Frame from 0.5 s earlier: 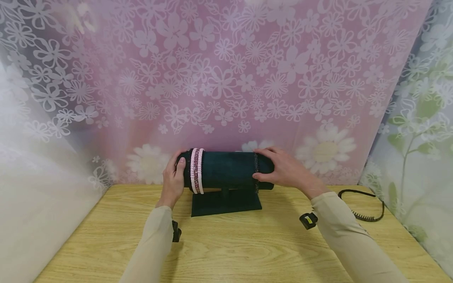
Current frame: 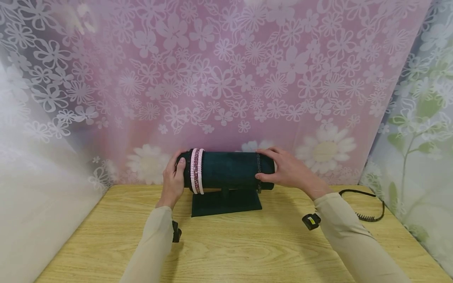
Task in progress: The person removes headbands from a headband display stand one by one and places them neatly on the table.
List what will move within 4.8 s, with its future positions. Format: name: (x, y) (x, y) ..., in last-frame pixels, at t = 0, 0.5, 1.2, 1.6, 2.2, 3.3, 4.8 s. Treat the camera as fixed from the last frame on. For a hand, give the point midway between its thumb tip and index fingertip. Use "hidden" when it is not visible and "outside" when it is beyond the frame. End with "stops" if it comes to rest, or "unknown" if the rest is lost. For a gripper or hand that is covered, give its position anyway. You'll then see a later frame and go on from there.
black toothed headband: (259, 171) (262, 171) (265, 170) (268, 170) (270, 170) (276, 168) (303, 185)
right hand: (261, 163) (264, 164) (267, 163) (269, 163) (271, 165) (281, 166) (309, 185)

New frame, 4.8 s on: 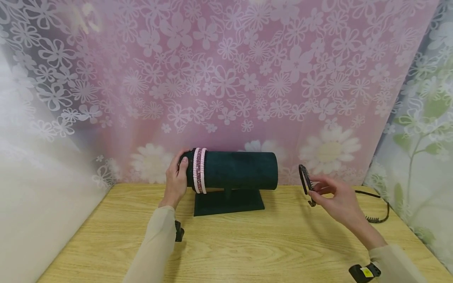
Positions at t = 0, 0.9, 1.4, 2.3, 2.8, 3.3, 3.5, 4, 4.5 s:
black toothed headband: (306, 185) (319, 197) (320, 205) stops
right hand: (313, 185) (319, 205) (314, 215) (319, 221) (318, 220) (319, 209) (319, 200) (308, 186) (297, 175)

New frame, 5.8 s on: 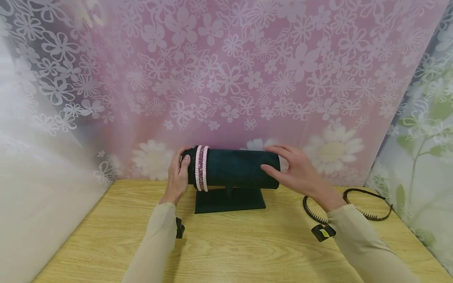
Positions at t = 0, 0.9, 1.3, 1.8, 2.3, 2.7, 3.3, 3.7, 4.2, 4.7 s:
right hand: (268, 159) (243, 153) (233, 152) (223, 151) (216, 150) (214, 150) (211, 153) (210, 156) stops

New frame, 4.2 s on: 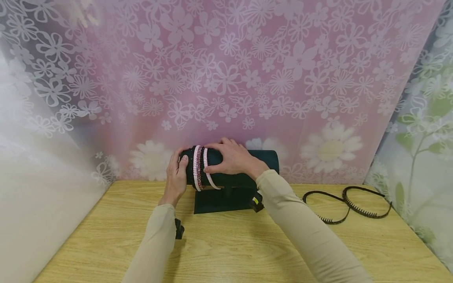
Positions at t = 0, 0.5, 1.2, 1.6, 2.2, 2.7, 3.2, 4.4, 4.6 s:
light pink headband: (206, 168) (207, 169) (211, 168) (215, 168) (221, 169) (226, 169) (227, 170) (236, 170) (239, 170)
right hand: (210, 158) (210, 158) (214, 159) (218, 159) (224, 159) (229, 159) (230, 159) (240, 160) (242, 160)

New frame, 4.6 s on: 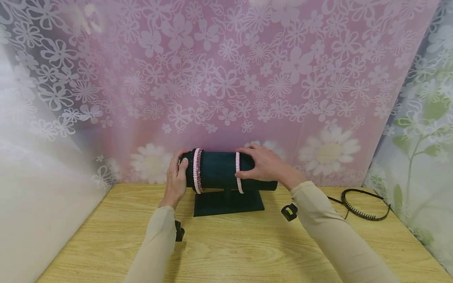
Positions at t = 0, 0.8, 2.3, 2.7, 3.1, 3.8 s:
light pink headband: (238, 172) (247, 172) (256, 173) (260, 172) (263, 172) (267, 173)
right hand: (241, 162) (250, 162) (259, 163) (262, 163) (265, 163) (269, 163)

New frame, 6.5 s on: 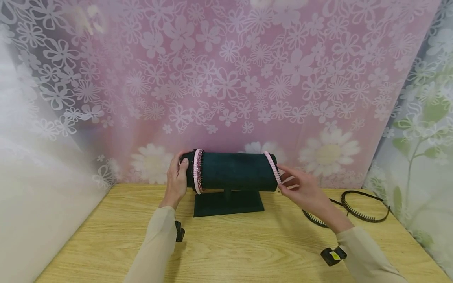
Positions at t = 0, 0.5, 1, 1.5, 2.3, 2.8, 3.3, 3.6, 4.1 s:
light pink headband: (274, 168) (281, 169) (288, 176) (291, 193) (289, 211) (280, 212) stops
right hand: (282, 177) (289, 179) (298, 185) (300, 201) (294, 223) (282, 225) (275, 224) (276, 222) (297, 205)

